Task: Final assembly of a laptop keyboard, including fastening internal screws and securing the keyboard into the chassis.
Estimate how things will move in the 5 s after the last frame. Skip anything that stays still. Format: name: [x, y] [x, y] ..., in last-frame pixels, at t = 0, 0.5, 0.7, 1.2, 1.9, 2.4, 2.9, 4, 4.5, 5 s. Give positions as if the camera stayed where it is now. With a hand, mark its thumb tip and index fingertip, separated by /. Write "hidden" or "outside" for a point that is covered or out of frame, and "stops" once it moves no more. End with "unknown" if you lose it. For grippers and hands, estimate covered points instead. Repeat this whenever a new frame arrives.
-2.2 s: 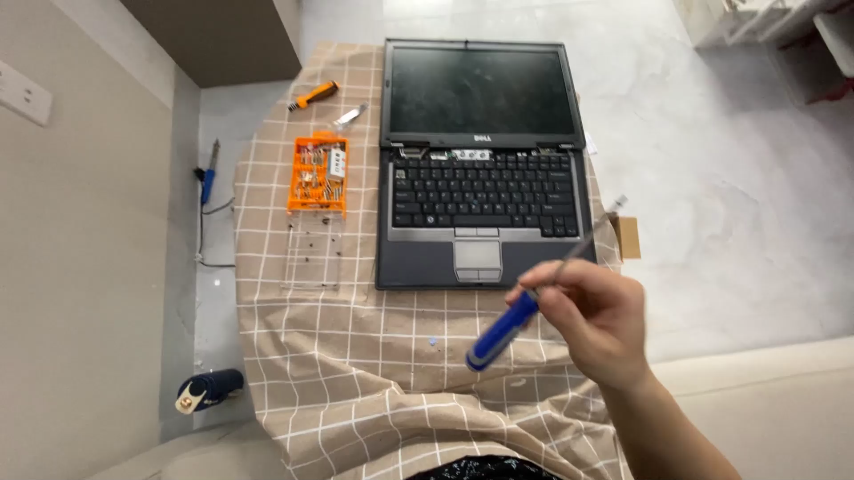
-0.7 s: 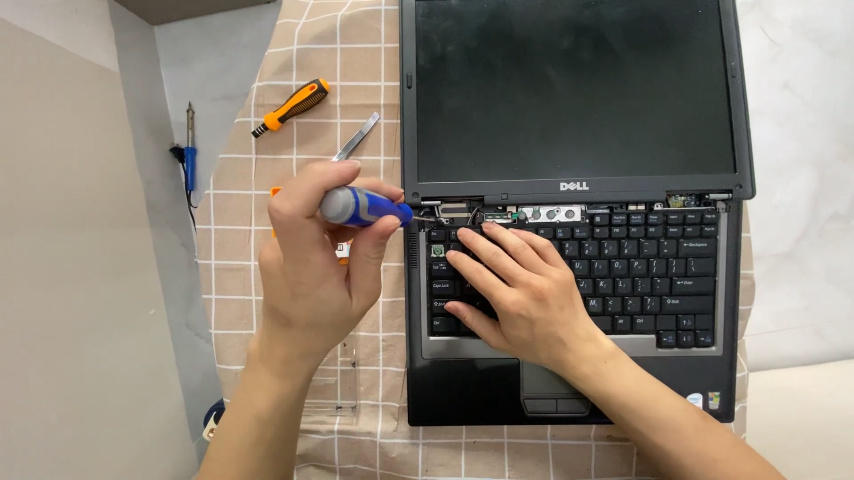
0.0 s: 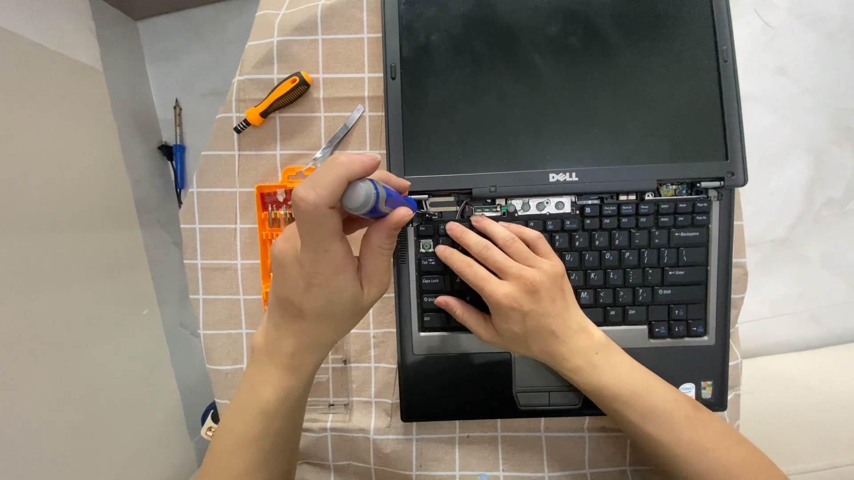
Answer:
blue and grey screwdriver: [387, 200] [382, 205] [383, 209] [393, 197] [423, 215] [416, 224] [414, 215] [407, 221] [397, 219] [399, 224]
left hand: [399, 211]/[366, 164] [396, 214]/[360, 172] [398, 217]/[366, 175] [407, 204]/[393, 161] [416, 203]/[459, 164] [440, 216]/[447, 181] [416, 210]/[444, 149] [427, 229]/[442, 148] [420, 227]/[434, 162] [414, 234]/[418, 179]
right hand: [436, 293]/[441, 249] [432, 300]/[440, 257] [432, 302]/[440, 259] [433, 302]/[441, 260] [434, 302]/[439, 262] [434, 301]/[442, 259] [430, 305]/[439, 254] [407, 256]/[442, 226] [416, 327]/[464, 231] [416, 324]/[459, 238]

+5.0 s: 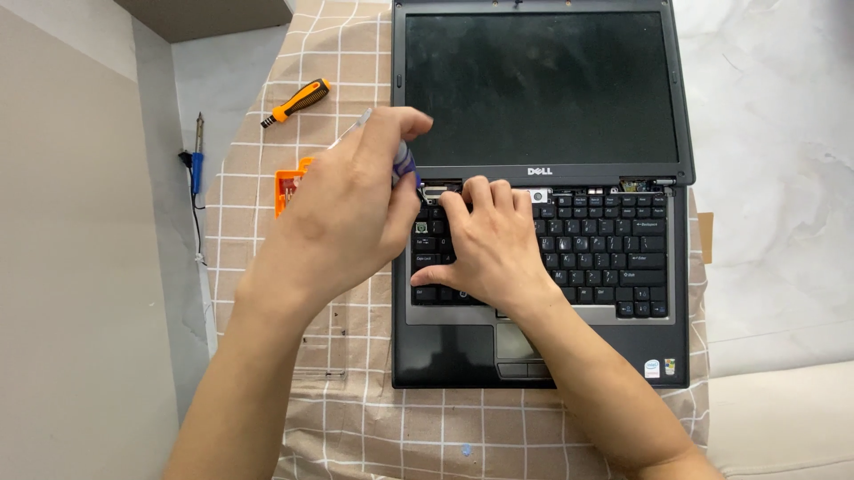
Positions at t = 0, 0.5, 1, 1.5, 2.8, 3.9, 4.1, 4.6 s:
blue and grey screwdriver: [403, 161] [396, 162] [423, 176] hidden [427, 156] [417, 165] [410, 163] [411, 171]
left hand: [414, 172]/[418, 124] [426, 172]/[418, 142] [414, 183]/[449, 148] [396, 182]/[455, 147] [438, 162]/[443, 120] [438, 170]/[432, 119] [419, 179]/[427, 116] [432, 169]/[420, 125]
right hand: [414, 286]/[453, 206] [426, 255]/[444, 203] [427, 261]/[442, 205] [427, 261]/[443, 205] [422, 224]/[430, 190] [419, 222]/[429, 202] [421, 224]/[431, 201] [420, 219]/[433, 216]

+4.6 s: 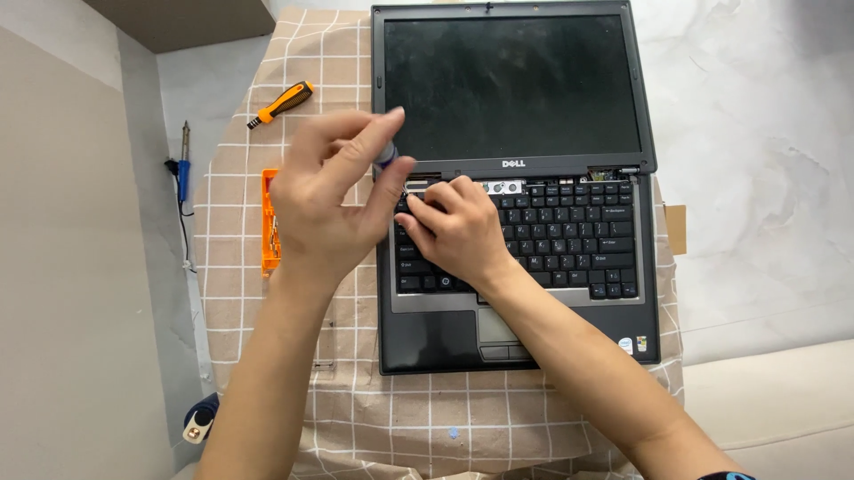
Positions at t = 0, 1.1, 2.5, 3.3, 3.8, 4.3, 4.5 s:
blue and grey screwdriver: [386, 156] [327, 154] [283, 177] [282, 196] [275, 204] [300, 212] [347, 227]
left hand: [405, 154]/[392, 113] [341, 149]/[278, 86] [271, 162]/[187, 111] [271, 184]/[193, 134] [264, 194]/[187, 145] [282, 205]/[212, 160] [337, 229]/[271, 205]
right hand: [400, 209]/[412, 205] [405, 211]/[410, 188] [401, 192]/[404, 195] [415, 183]/[418, 198] [407, 179]/[417, 196] [478, 182]/[487, 190] [523, 182]/[529, 163]

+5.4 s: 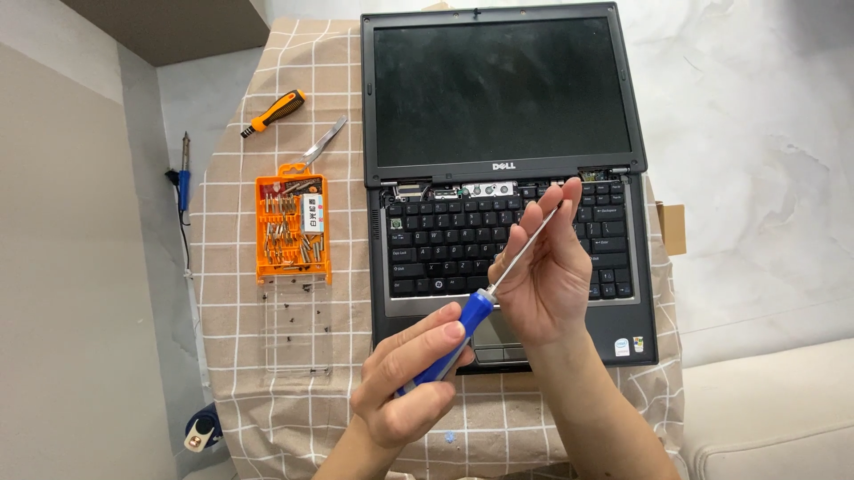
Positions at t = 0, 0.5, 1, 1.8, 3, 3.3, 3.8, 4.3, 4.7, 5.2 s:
blue and grey screwdriver: [470, 316] [464, 298] [324, 212] [403, 173] [446, 152] [457, 146] [453, 159] [456, 164] [444, 173] [456, 206]
left hand: [466, 350]/[441, 386] [467, 334]/[416, 340] [308, 212]/[241, 210] [413, 176]/[387, 144] [467, 152]/[488, 108] [464, 162]/[480, 113] [454, 165]/[476, 123] [459, 168]/[472, 131] [445, 184]/[414, 150] [445, 232]/[397, 227]
right hand: [563, 207]/[570, 182] [549, 198]/[529, 153] [444, 254]/[451, 204] [445, 254]/[451, 203] [453, 203]/[458, 185] [452, 197]/[457, 195] [464, 174]/[462, 177] [465, 186]/[474, 179] [516, 175]/[527, 151] [557, 177]/[568, 141]

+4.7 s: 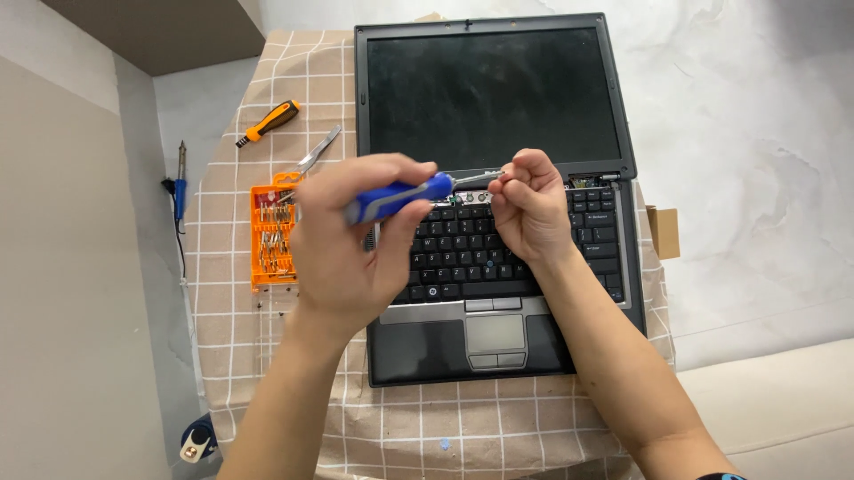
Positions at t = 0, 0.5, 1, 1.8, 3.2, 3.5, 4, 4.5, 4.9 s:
blue and grey screwdriver: [424, 191] [437, 223] [465, 242] [452, 230] [408, 245] [406, 242] [413, 246] [427, 259] [422, 258]
left hand: [425, 201]/[394, 169] [426, 248]/[379, 244] [443, 258]/[417, 271] [430, 234]/[407, 248] [435, 235]/[422, 215] [436, 238]/[425, 215] [443, 243]/[430, 219] [460, 263]/[451, 233] [459, 258]/[446, 232]
right hand: [503, 186]/[514, 163] [543, 188]/[554, 153] [576, 172]/[585, 139] [557, 161]/[569, 135] [504, 186]/[503, 158] [511, 184]/[506, 164] [527, 182]/[525, 172] [539, 194]/[528, 188] [534, 197]/[522, 190]

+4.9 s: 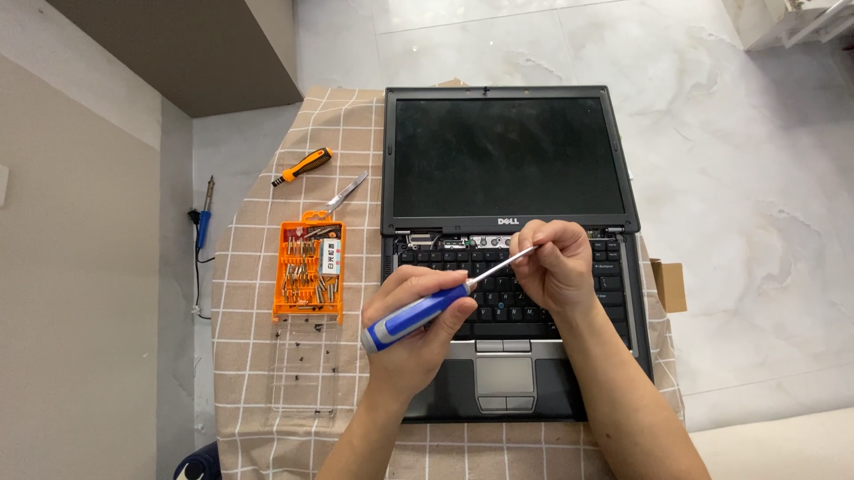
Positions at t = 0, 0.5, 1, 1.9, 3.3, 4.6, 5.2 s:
blue and grey screwdriver: [442, 299] [428, 271] [476, 294] [477, 296] [407, 236] [435, 213] [453, 200]
left hand: [475, 301]/[464, 276] [464, 273]/[457, 249] [484, 311]/[491, 279] [487, 306]/[492, 272] [429, 239]/[421, 235] [450, 229]/[447, 215] [479, 212]/[454, 192]
right hand: [543, 248]/[533, 242] [522, 236]/[511, 232] [559, 218]/[548, 209] [563, 215]/[553, 207] [458, 285]/[461, 263] [465, 257]/[466, 254] [453, 243]/[461, 247]

